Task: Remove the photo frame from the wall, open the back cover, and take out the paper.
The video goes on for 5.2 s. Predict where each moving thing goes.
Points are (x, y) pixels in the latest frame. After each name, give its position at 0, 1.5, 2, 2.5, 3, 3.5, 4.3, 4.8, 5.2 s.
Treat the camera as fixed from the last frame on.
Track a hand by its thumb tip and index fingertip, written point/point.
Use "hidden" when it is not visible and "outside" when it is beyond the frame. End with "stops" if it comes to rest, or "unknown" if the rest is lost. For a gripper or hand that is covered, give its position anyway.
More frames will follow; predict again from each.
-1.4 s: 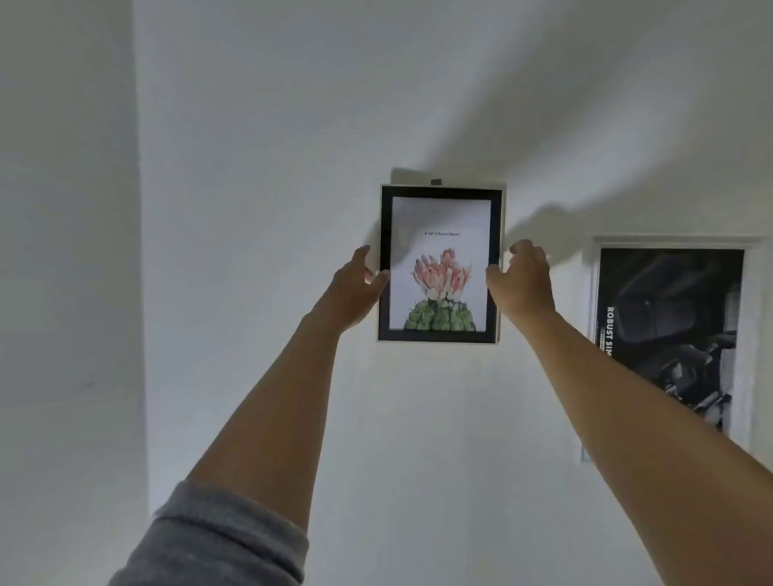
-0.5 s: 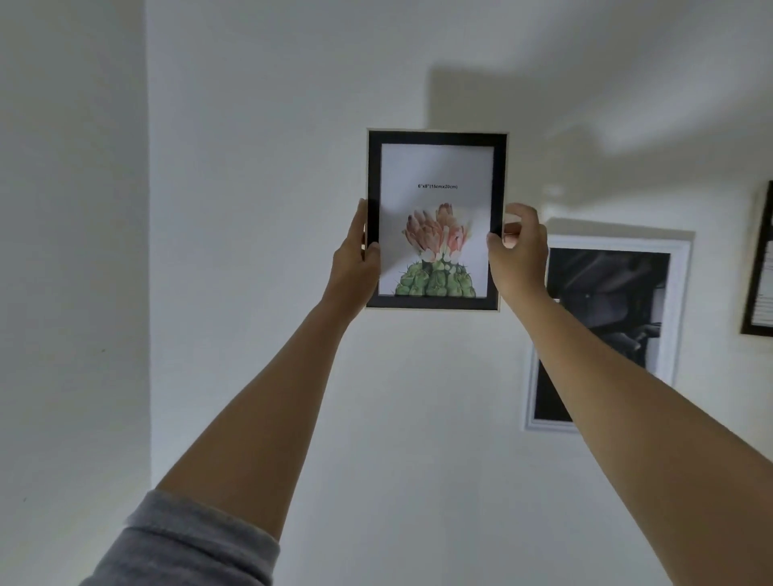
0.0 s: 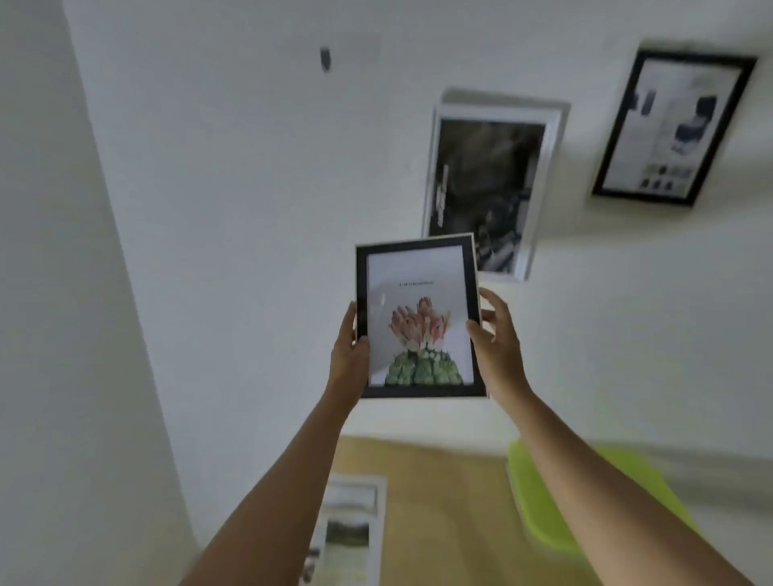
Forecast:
photo frame with black front and gray back: (419, 317) (452, 519) (456, 575) outside outside stops
brown backing board with stand: hidden (455, 512) (456, 575) outside outside stops
left hand: (361, 341)/(353, 302) (418, 461)/(407, 429) (398, 510)/(397, 485) outside/(426, 566) outside outside outside outside outside
right hand: (471, 321)/(477, 290) (453, 539)/(448, 508) (506, 572)/(503, 545) outside outside outside outside outside outside

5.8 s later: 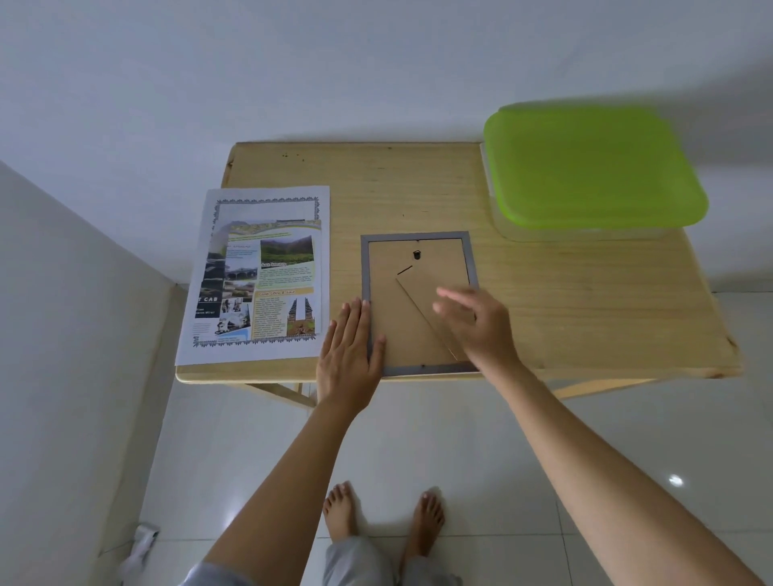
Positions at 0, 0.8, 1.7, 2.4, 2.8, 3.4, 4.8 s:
brown backing board with stand: (420, 302) (420, 302) (421, 301) (457, 283) (545, 333) (545, 312) (546, 310)
cactus print with white back: hidden hidden hidden (414, 309) (414, 309) (414, 309) (429, 299)
left hand: (382, 336)/(363, 299) (380, 337)/(363, 304) (406, 373)/(364, 304) (410, 379)/(365, 302) (411, 380)/(366, 304) (409, 374)/(366, 301) (406, 370)/(364, 301)
right hand: (435, 306)/(439, 288) (417, 235)/(420, 234) (410, 296)/(432, 277) (450, 273)/(474, 249) (540, 322)/(562, 309) (505, 294)/(524, 274) (454, 323)/(480, 297)

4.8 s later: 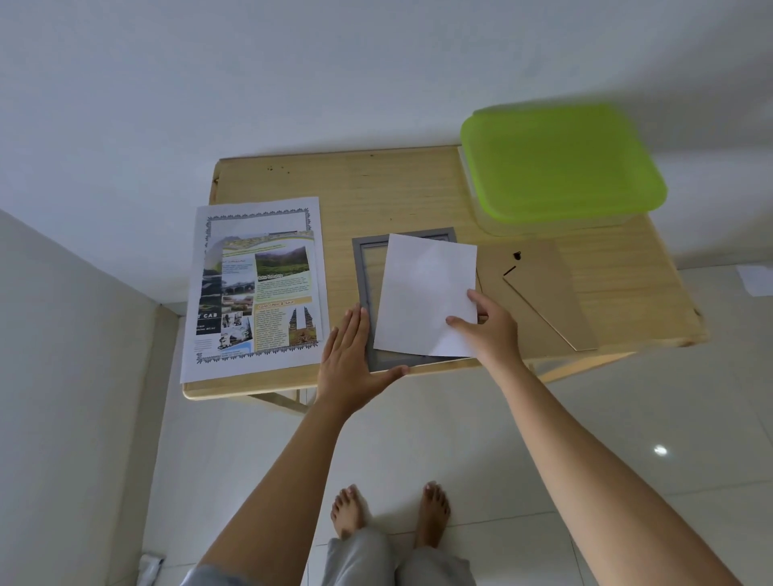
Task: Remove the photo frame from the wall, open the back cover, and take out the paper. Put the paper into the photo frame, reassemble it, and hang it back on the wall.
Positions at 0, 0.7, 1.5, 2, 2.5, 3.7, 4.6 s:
cactus print with white back: (426, 296) (585, 290) (610, 287) (625, 287) (627, 281) stops
left hand: (409, 366)/(362, 304) (415, 365)/(362, 305) (420, 355)/(364, 305) (409, 349)/(360, 308) (371, 330)/(352, 311) (250, 346)/(223, 315) (254, 344)/(226, 314)
right hand: (449, 317)/(470, 291) (630, 313)/(626, 282) (595, 301)/(590, 282) (606, 302)/(601, 285) (541, 286)/(535, 264) (287, 308)/(305, 299) (284, 329)/(292, 296)

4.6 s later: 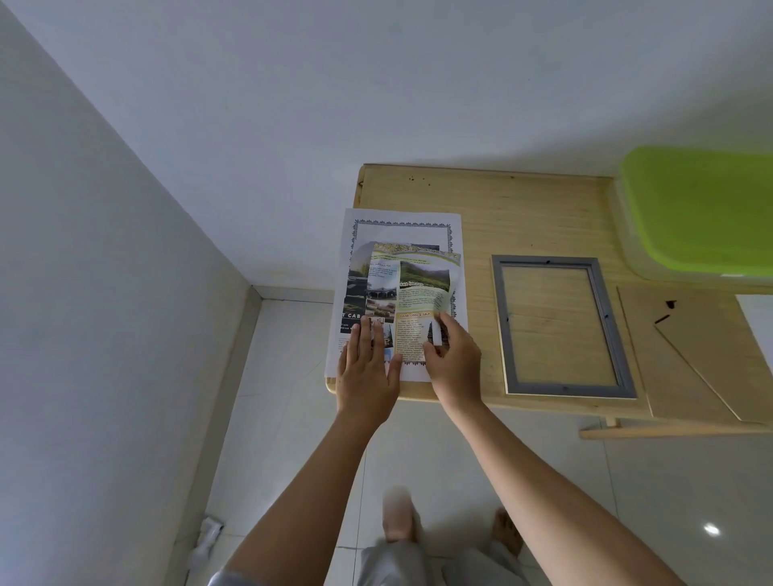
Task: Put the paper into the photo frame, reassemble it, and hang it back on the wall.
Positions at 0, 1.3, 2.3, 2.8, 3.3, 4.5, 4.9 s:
brown backing board with stand: (693, 354) (693, 354) (693, 354) (693, 354) (693, 354) (687, 354) (677, 356)
colorful magazine clipping with text on back: (412, 303) (532, 277) (577, 344) (564, 336) (560, 323) stops
left hand: (397, 350)/(372, 316) (537, 233)/(530, 191) (542, 335)/(544, 318) (541, 357)/(524, 331) (549, 364)/(533, 333) (557, 396)/(506, 327) (562, 399)/(505, 327)
right hand: (427, 340)/(439, 309) (565, 311)/(558, 277) (611, 339)/(610, 319) (600, 347)/(597, 321) (579, 349)/(565, 320) (680, 346)/(694, 335) (673, 348)/(687, 336)

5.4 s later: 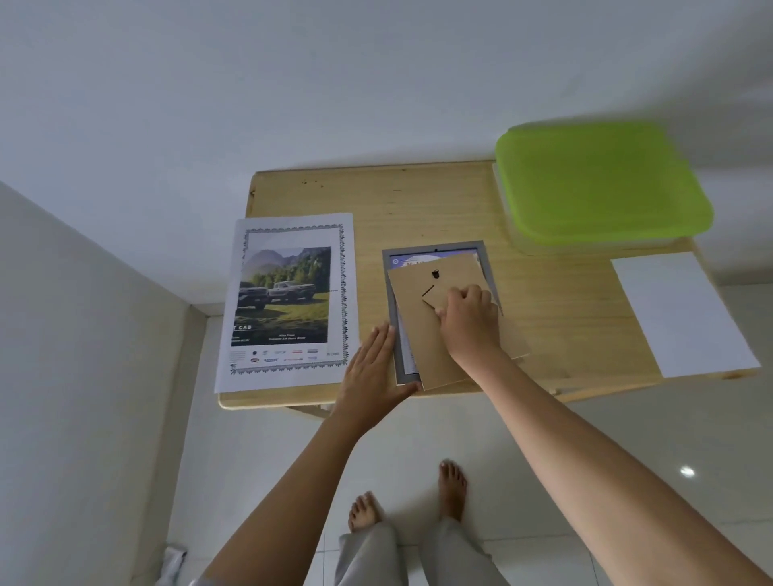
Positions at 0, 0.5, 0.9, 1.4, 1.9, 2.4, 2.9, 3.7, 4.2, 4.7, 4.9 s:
left hand: (422, 381)/(389, 321) (420, 380)/(391, 322) (421, 379)/(392, 322) (421, 379)/(392, 323) (422, 373)/(390, 321) (417, 339)/(391, 302) (421, 341)/(396, 308) (412, 352)/(392, 315) stops
right hand: (442, 301)/(454, 294) (437, 294)/(450, 285) (436, 294)/(449, 286) (437, 308)/(451, 282) (461, 324)/(472, 300) (488, 317)/(493, 299) (492, 318)/(491, 304) (459, 358)/(505, 306) (449, 365)/(504, 312) (451, 357)/(500, 311) (450, 358)/(502, 310)

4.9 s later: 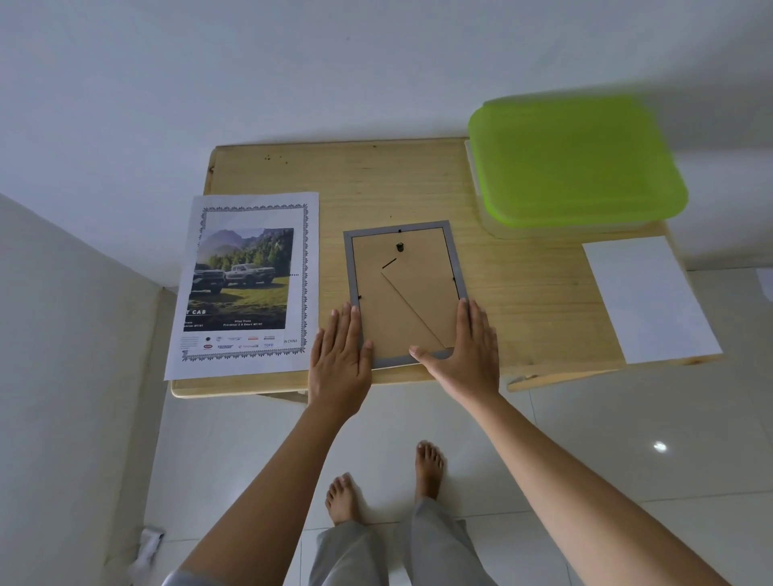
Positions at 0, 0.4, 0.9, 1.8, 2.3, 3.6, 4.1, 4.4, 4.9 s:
photo frame with black front and gray back: (406, 292) (406, 292) (406, 292) (406, 292) (406, 292) (409, 295) (427, 289) (420, 215) outside
brown backing board with stand: (406, 292) (406, 292) (406, 292) (406, 292) (406, 292) (409, 295) (427, 289) (422, 236) hidden
left hand: (368, 341)/(351, 305) (357, 307)/(343, 280) (353, 295)/(340, 269) (353, 295)/(341, 270) (354, 295)/(341, 269) (355, 296)/(344, 269) (367, 266)/(359, 242) (422, 100)/(408, 50) outside
right hand: (411, 345)/(467, 295) (418, 311)/(452, 273) (402, 245)/(401, 228) (398, 249)/(402, 238) (400, 247)/(402, 233) (459, 282)/(466, 263) (483, 263)/(491, 237) (466, 220)/(472, 181) (277, 130)/(259, 38)

